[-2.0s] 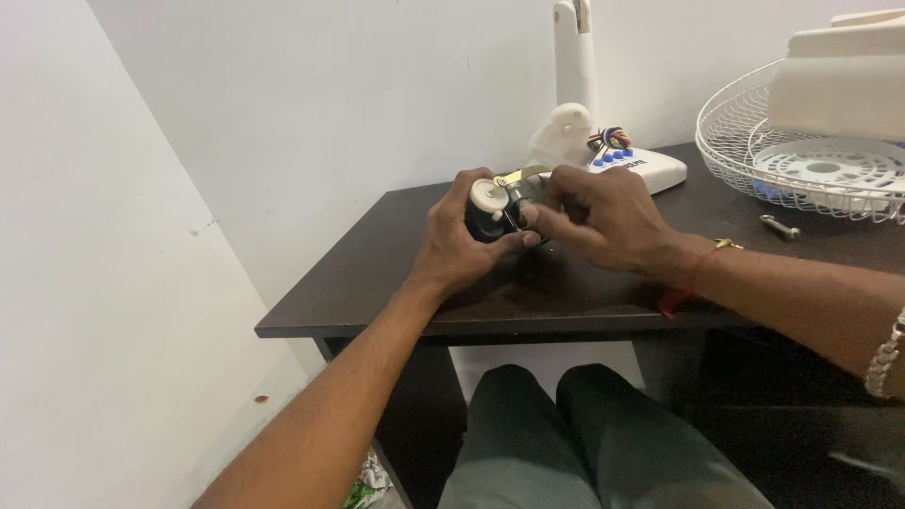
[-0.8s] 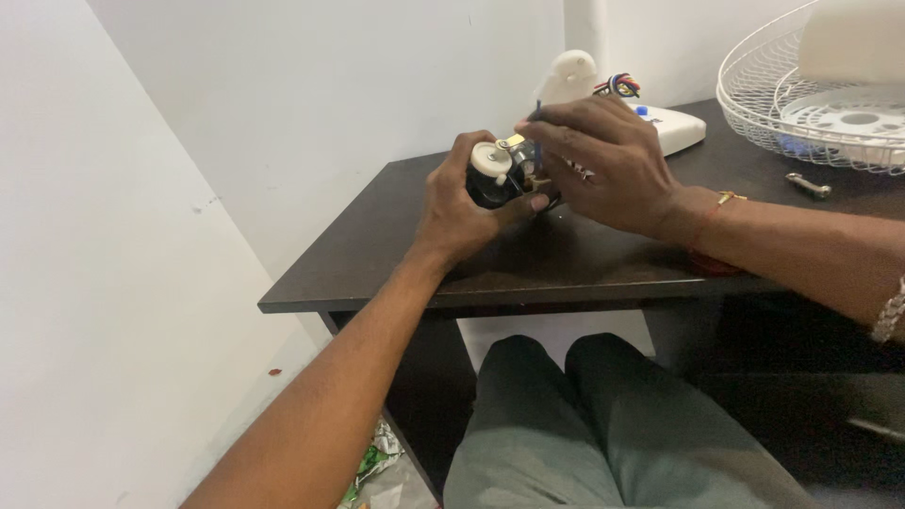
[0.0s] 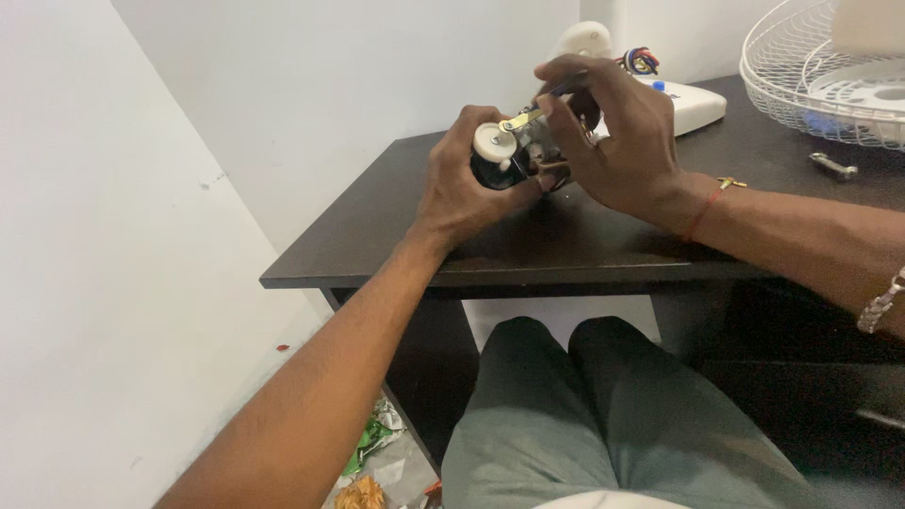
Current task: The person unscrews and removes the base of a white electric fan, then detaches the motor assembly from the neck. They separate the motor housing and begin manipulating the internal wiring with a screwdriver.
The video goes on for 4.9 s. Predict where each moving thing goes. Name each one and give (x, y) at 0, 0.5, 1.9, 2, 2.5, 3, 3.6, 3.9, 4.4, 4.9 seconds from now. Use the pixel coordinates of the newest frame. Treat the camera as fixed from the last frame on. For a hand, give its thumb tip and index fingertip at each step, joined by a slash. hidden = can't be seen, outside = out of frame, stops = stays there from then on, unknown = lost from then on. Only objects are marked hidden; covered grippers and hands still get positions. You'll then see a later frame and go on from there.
fan motor with white gear: (516, 151) (513, 149) (516, 147) (517, 145) (523, 146) (529, 141) (527, 144) (526, 143) (532, 150) (540, 152)
blue screwdriver: (557, 91) (539, 96) (524, 87) (521, 82) (519, 80) (528, 80) (527, 84) (521, 100) (533, 102) (542, 99)
right hand: (548, 102)/(548, 80) (541, 103)/(555, 75) (539, 70)/(523, 42) (539, 50)/(525, 46) (537, 44)/(545, 44) (555, 56)/(548, 56) (568, 60)/(536, 64) (558, 91)/(562, 58) (558, 73)/(564, 61) (543, 67)/(552, 56)

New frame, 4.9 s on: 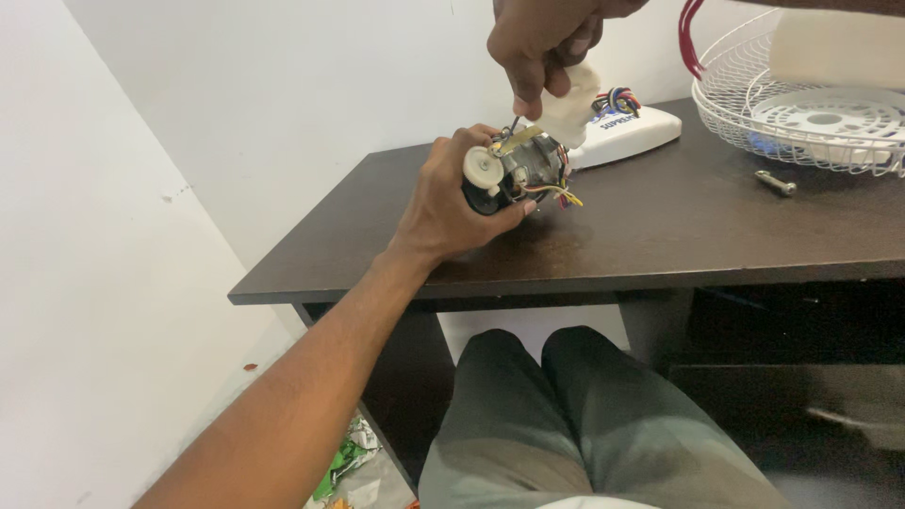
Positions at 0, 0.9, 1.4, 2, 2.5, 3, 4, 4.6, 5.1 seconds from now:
fan motor with white gear: (513, 171) (511, 170) (514, 171) (504, 171) (505, 167) (505, 167) (497, 174) stops
blue screwdriver: (515, 122) (510, 129) (505, 131) (500, 134) (505, 117) (510, 96) (518, 93) (521, 101) (510, 110)
right hand: (515, 92)/(524, 81) (536, 102)/(550, 90) (525, 104)/(541, 90) (556, 123)/(569, 104) (532, 107)/(527, 100) (489, 90)/(498, 64) (516, 82)/(531, 57) (509, 90)/(521, 58) (520, 75)/(508, 69)

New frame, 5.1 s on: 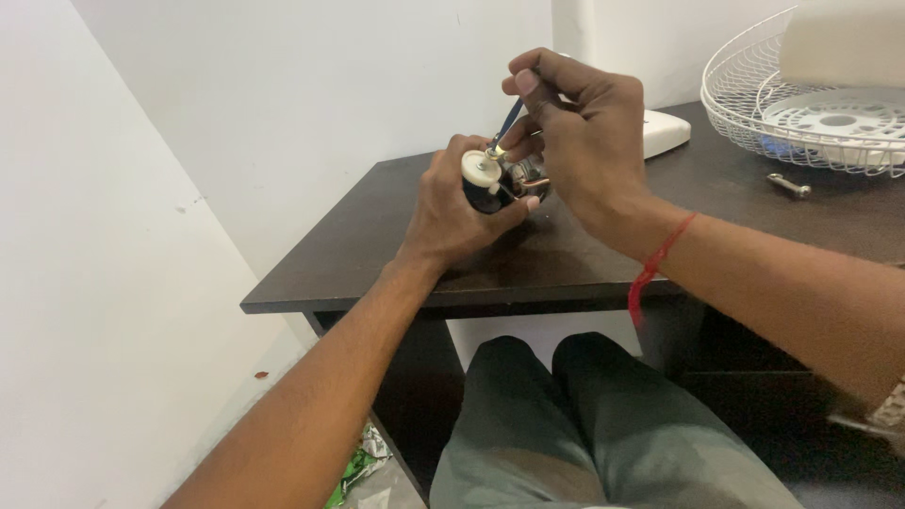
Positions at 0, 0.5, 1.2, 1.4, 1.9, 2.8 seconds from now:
blue screwdriver: (512, 116) (517, 125) (503, 130) (506, 132) (514, 137) (521, 127)
right hand: (520, 82)/(509, 76) (549, 107)/(553, 98) (565, 143)/(575, 108) (557, 131)/(563, 101) (542, 115)/(549, 111) (572, 102)/(583, 82)

